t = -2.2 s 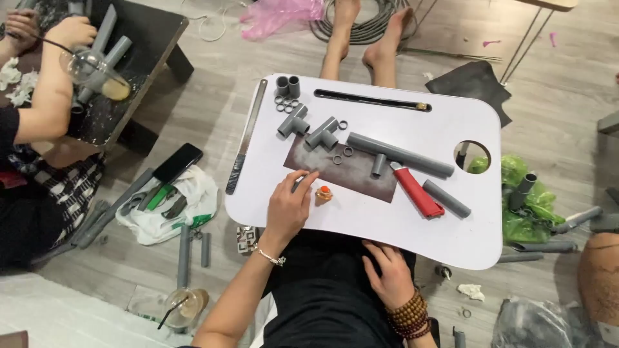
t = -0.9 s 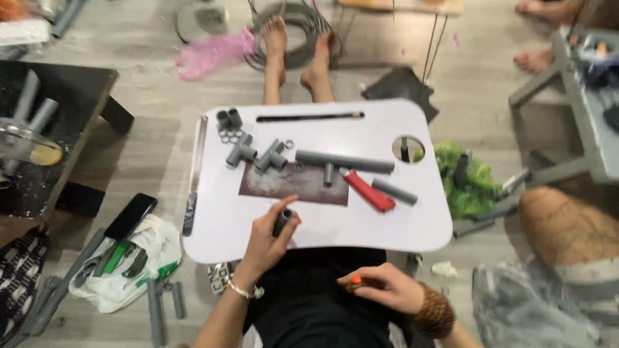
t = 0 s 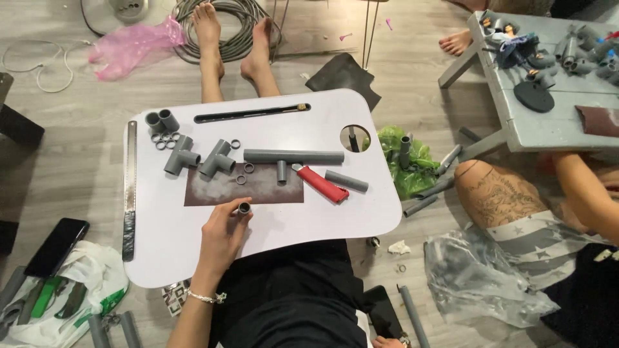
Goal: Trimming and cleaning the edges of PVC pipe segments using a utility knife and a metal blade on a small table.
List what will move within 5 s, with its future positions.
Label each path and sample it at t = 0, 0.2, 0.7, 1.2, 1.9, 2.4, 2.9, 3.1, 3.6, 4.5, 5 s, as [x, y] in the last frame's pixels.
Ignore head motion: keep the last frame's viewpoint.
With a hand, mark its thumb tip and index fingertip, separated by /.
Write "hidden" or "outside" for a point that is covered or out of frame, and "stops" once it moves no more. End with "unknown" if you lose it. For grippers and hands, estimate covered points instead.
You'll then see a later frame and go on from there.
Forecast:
red utility knife: [320, 184] [320, 184] [320, 184] [314, 181] [339, 199] [330, 192] [336, 196] [337, 194] [328, 197] [323, 197] [322, 197]

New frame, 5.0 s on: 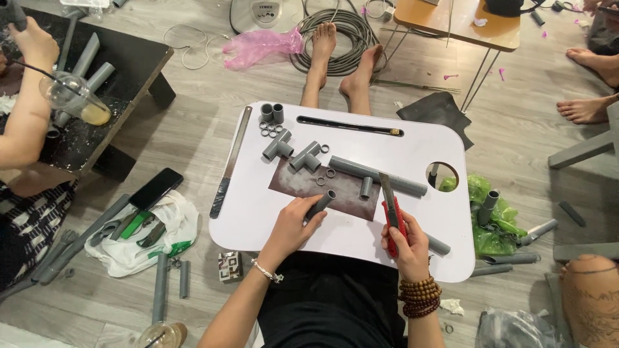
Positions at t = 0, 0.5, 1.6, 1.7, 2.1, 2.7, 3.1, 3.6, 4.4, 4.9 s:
grey PVC pipe segment: [321, 204] [320, 204] [316, 207] [317, 208] [317, 211] [322, 213] [325, 213] [327, 216] [326, 218] [324, 221]
red utility knife: [392, 217] [390, 215] [392, 224] [393, 223] [395, 228] [394, 226] [398, 221] [404, 222] [411, 233] [399, 227]
left hand: [325, 214]/[323, 200] [324, 214]/[321, 200] [320, 213]/[321, 193] [321, 213]/[322, 194] [323, 216]/[323, 198] [324, 219]/[324, 202] [324, 219]/[327, 205] [328, 222]/[329, 207] [325, 224]/[327, 210] [325, 225]/[327, 212]
right hand: [394, 227]/[394, 209] [396, 227]/[394, 208] [402, 231]/[396, 214] [400, 232]/[396, 215] [392, 235]/[390, 216] [391, 235]/[388, 218] [398, 233]/[392, 217] [411, 230]/[400, 211] [413, 237]/[398, 225] [400, 230]/[390, 214]

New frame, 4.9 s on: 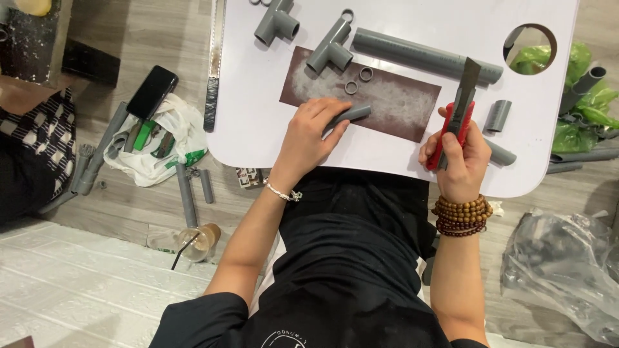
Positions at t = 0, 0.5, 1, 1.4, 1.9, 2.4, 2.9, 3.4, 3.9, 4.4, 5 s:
grey PVC pipe segment: [348, 116] [348, 116] [348, 115] [347, 116] [341, 107] [345, 118] [324, 118] [317, 120] [336, 113] stops
red utility knife: [455, 123] [457, 126] [457, 124] [459, 127] [454, 118] [448, 117] [449, 117] [448, 117] [455, 123] [463, 137] [453, 128]
left hand: [350, 121]/[352, 104] [349, 123]/[351, 106] [348, 123]/[351, 106] [348, 123]/[350, 105] [341, 115]/[343, 89] [353, 125]/[351, 99] [344, 111]/[338, 91] [343, 115]/[333, 90] [347, 118]/[344, 98] stops
right hand: [455, 128]/[444, 104] [451, 135]/[449, 106] [452, 129]/[440, 117] [458, 133]/[436, 132] [483, 129]/[440, 109] [471, 127]/[437, 109] [468, 126]/[437, 109] [458, 127]/[436, 111] [459, 131]/[443, 114] [479, 134]/[439, 138] [446, 130]/[451, 99]

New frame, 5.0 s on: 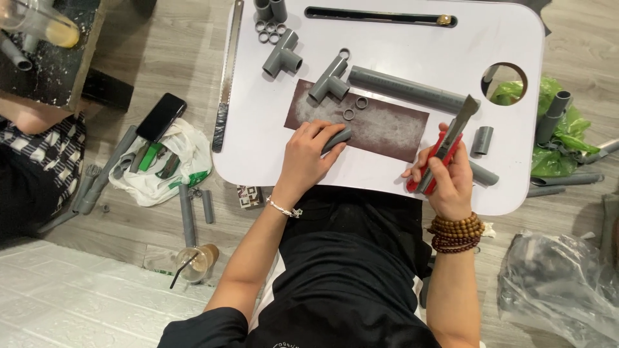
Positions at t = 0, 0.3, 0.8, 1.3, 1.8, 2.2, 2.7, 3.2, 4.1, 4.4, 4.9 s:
grey PVC pipe segment: [337, 140] [336, 137] [338, 135] [337, 134] [339, 132] [342, 128] stops
red utility knife: [442, 153] [450, 156] [441, 156] [438, 154] [426, 155] [428, 147] [441, 143] [437, 145] [449, 134] [443, 134] [440, 136]
left hand: [344, 144]/[344, 127] [346, 142]/[343, 125] [348, 139]/[344, 124] [347, 138]/[343, 123] [348, 136]/[345, 121] [351, 133]/[349, 117] stops
right hand: [436, 155]/[439, 127] [455, 148]/[439, 126] [437, 152]/[442, 117] [433, 156]/[461, 111] [417, 168]/[439, 117] [419, 161]/[438, 117] [439, 149]/[449, 115] [435, 162]/[443, 119] [430, 163]/[477, 100] [427, 155]/[471, 103] [435, 148]/[456, 104]

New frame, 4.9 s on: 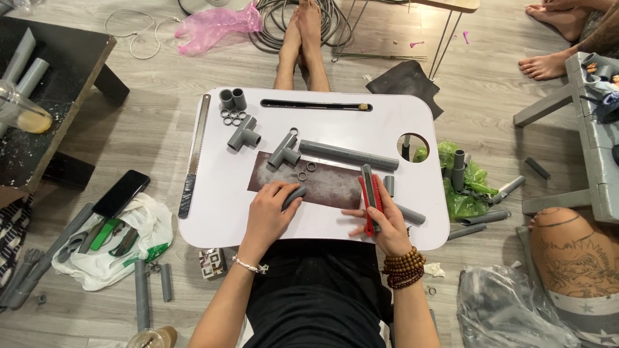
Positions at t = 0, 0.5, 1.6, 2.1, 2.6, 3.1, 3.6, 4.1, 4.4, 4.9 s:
grey PVC pipe segment: [294, 196] [294, 196] [298, 203] [298, 202] [295, 204] [297, 209] [297, 210] [298, 207] stops
red utility knife: [370, 198] [373, 199] [471, 192] [462, 190] [440, 212] [414, 213] [392, 206] [419, 219] [397, 224] [376, 224]
short grey PVC pipe stub: [389, 186] [389, 186] [389, 186] [389, 186] [389, 186] [392, 199] [367, 187] [380, 183] stops
left hand: [302, 199]/[299, 187] [303, 197]/[299, 185] [304, 204]/[302, 189] [303, 206]/[301, 192] [304, 208]/[300, 188] [310, 209]/[293, 196] stops
right hand: [369, 208]/[376, 174] [377, 207]/[375, 174] [464, 191]/[465, 195] [450, 191]/[460, 188] [421, 217]/[437, 213] [411, 220]/[415, 202] [390, 212]/[385, 193] [412, 215]/[415, 201] [393, 223]/[391, 213] [363, 225]/[358, 215]

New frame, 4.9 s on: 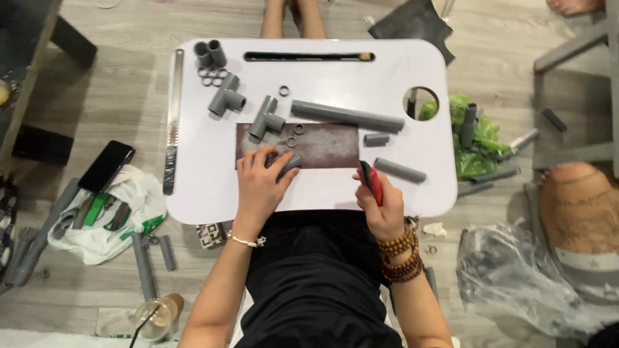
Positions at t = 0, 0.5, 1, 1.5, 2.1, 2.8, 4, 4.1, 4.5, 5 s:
grey PVC pipe segment: [288, 166] [290, 168] [283, 164] [283, 163] [283, 163] [284, 168] [302, 159] [300, 160] [302, 160] [303, 170]
red utility knife: [372, 185] [334, 165] [329, 169] [327, 166] [332, 164] [325, 170] [348, 157] [344, 160] [344, 163] [341, 166]
left hand: [301, 170]/[293, 156] [300, 173]/[299, 155] [287, 168]/[291, 143] [289, 167]/[288, 142] [294, 166]/[290, 144] [293, 167]/[291, 148] [299, 167]/[303, 134] [299, 170]/[302, 135] [300, 164]/[308, 145] [306, 171]/[315, 177]
right hand: [359, 186]/[354, 176] [328, 175]/[326, 174] [325, 185]/[320, 163] [324, 188]/[325, 146] [333, 191]/[338, 141] [331, 184]/[324, 158] [349, 174]/[343, 151] [349, 176]/[344, 156] [348, 181]/[340, 159] [347, 173]/[340, 176]

